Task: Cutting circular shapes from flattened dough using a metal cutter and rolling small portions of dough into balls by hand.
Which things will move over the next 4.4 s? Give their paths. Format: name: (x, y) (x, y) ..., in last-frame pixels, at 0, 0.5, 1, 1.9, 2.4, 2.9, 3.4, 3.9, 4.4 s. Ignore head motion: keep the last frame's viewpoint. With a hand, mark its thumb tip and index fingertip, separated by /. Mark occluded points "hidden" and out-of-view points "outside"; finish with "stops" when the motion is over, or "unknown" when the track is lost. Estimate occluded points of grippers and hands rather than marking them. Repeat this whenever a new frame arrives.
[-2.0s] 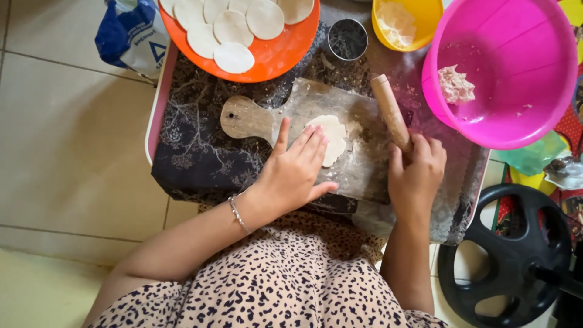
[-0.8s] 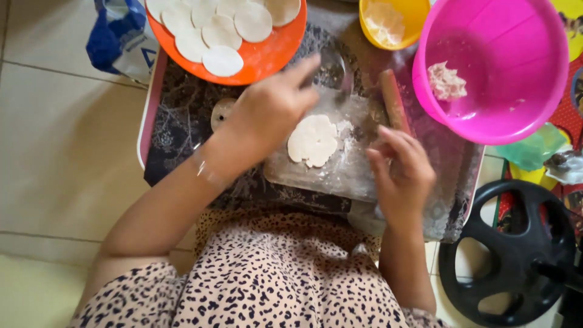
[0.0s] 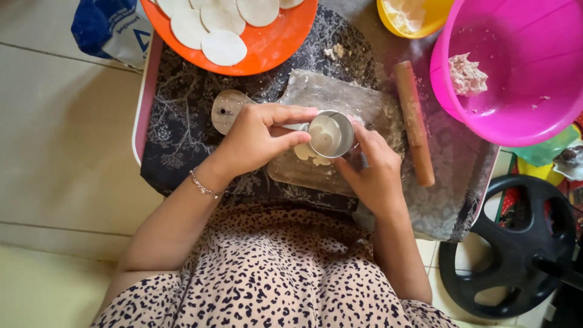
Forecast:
round metal cutter: (330, 134) (331, 133) (329, 133) (330, 132) (329, 133) (326, 133) (374, 115) (354, 140) (361, 140)
round dough disc: hidden hidden hidden hidden hidden hidden hidden (349, 138) (327, 138)
left hand: (309, 139)/(313, 112) (322, 151)/(330, 114) (320, 139)/(327, 109) (318, 140)/(323, 113) (317, 142)/(323, 118) (290, 117)/(287, 100) (320, 114)/(323, 107) (315, 102)/(340, 129) (327, 120)/(338, 118)
right hand: (328, 154)/(349, 123) (348, 149)/(372, 102) (327, 157)/(340, 103) (322, 154)/(334, 102) (320, 157)/(332, 108) (317, 148)/(337, 104) (404, 122)/(398, 93) (335, 157)/(350, 146) (339, 158)/(357, 137)

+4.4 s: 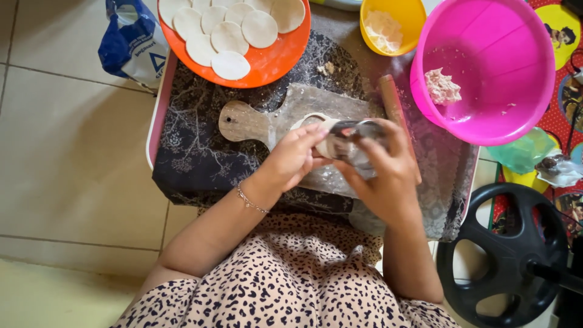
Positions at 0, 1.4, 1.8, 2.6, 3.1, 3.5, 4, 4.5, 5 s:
round metal cutter: (353, 141) (408, 145) (335, 63) (331, 43) stops
smooth piece of dough: (312, 122) (312, 122) (312, 122) (318, 129) (348, 123) (352, 121) (349, 114) (345, 115) (351, 117)
round dough disc: (323, 143) (256, 55) stops
left hand: (323, 127)/(333, 126) (242, 38)/(244, 35) (228, 32)/(221, 37) (303, 151)/(313, 126) (339, 137)/(343, 121) (339, 132)/(340, 120) (337, 124)/(337, 113) (328, 141)/(339, 119) (335, 136)/(336, 131)
right hand: (334, 158)/(350, 139) (395, 166)/(428, 140) (327, 84)/(344, 51) (326, 133)/(326, 123) (373, 150)/(368, 143) (347, 159)/(350, 149) (349, 159)/(351, 156) (342, 130)/(340, 121) (348, 134)/(345, 130)

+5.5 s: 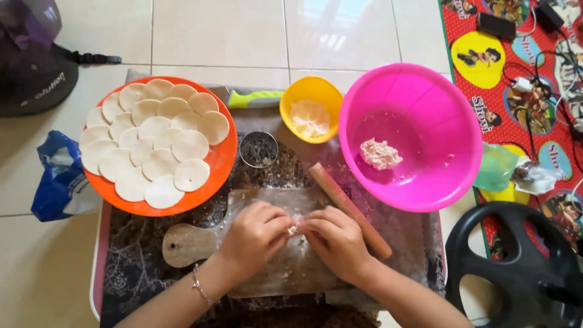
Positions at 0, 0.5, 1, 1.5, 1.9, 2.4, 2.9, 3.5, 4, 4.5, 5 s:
smooth piece of dough: (294, 227) (299, 232) (303, 234) (297, 238) (299, 244) (304, 249) (298, 253) (295, 244) (275, 243) stops
rough lump of dough: (381, 154) (381, 154) (381, 154) (381, 154) (381, 154) (381, 154) (381, 154) (381, 154) (381, 154) (379, 152) (372, 145)
left hand: (290, 231)/(291, 222) (292, 236)/(291, 226) (302, 244)/(304, 234) (293, 238)/(300, 227) (294, 243)/(296, 237) (302, 266)/(300, 221) (290, 241)/(310, 248) (288, 243)/(300, 234) (267, 233)/(286, 230) stops
right hand: (304, 232)/(304, 225) (307, 232)/(306, 210) (308, 240)/(307, 202) (312, 240)/(304, 201) (313, 246)/(303, 204) (313, 251)/(309, 215) (307, 257)/(304, 240) (306, 254)/(300, 235) (408, 161)/(414, 147) (382, 164)/(394, 166) (385, 137)/(388, 141)

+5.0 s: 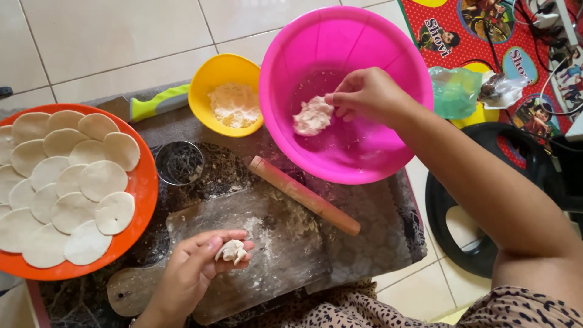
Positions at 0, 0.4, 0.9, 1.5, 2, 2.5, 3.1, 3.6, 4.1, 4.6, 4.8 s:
smooth piece of dough: (232, 251) (233, 252) (233, 253) (232, 252) (232, 252) (229, 250) (229, 248) (220, 247) (195, 254) (192, 256) (216, 247)
rough lump of dough: (313, 116) (310, 122) (312, 127) (305, 134) (314, 132) (310, 132) (314, 121) (313, 126) stops
left hand: (217, 242)/(243, 234) (217, 241)/(242, 234) (219, 243)/(245, 236) (218, 243)/(243, 236) (217, 242)/(243, 236) (215, 243)/(240, 235) (229, 244)/(238, 236) (213, 234)/(233, 228) (190, 221)/(203, 232) (185, 216)/(194, 260) (199, 221)/(238, 213)
right hand: (330, 102)/(335, 104) (323, 125)/(323, 108) (325, 123)/(328, 118) (330, 118)/(328, 118) (322, 119)/(322, 119) (333, 123)/(328, 120) (339, 111)/(336, 103) (309, 179)/(292, 166) (208, 287)/(196, 273) (244, 252)/(239, 232) (230, 278)/(227, 245)

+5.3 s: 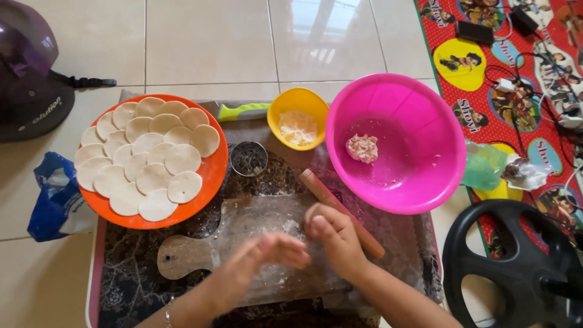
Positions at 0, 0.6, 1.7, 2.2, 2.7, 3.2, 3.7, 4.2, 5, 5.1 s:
smooth piece of dough: (285, 228) (315, 224) (319, 233) (317, 220) (339, 230) (310, 229) (333, 228) (311, 233) (319, 228) (320, 228)
left hand: (267, 235)/(303, 249) (254, 217)/(263, 229) (242, 222)/(264, 233) (241, 223)/(266, 235) (242, 224)/(265, 236) (241, 223)/(264, 234) (241, 223)/(265, 235) (240, 224)/(264, 236) (241, 223)/(264, 236) (238, 219)/(262, 234)
right hand: (316, 219)/(309, 232) (322, 219)/(305, 209) (307, 246)/(296, 235) (317, 218)/(302, 200) (358, 205)/(337, 243) (309, 225)/(289, 210) (339, 198)/(331, 238) (307, 243)/(297, 234) (348, 197)/(344, 241) (315, 233)/(312, 222)

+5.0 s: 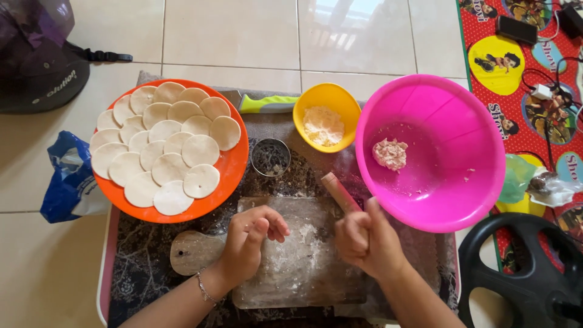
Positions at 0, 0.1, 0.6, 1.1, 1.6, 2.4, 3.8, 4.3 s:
smooth piece of dough: (342, 230) (343, 230) (357, 227) (340, 231) (341, 230) (344, 228) hidden (351, 221)
left hand: (264, 219)/(284, 234) (261, 215)/(283, 231) (263, 208)/(279, 217) stops
right hand: (375, 201)/(367, 246) (337, 235)/(335, 223) (364, 198)/(350, 232) (338, 221)/(329, 222) (339, 216)/(331, 216) (346, 211)/(324, 217) (387, 199)/(375, 248) (337, 228)/(338, 216)

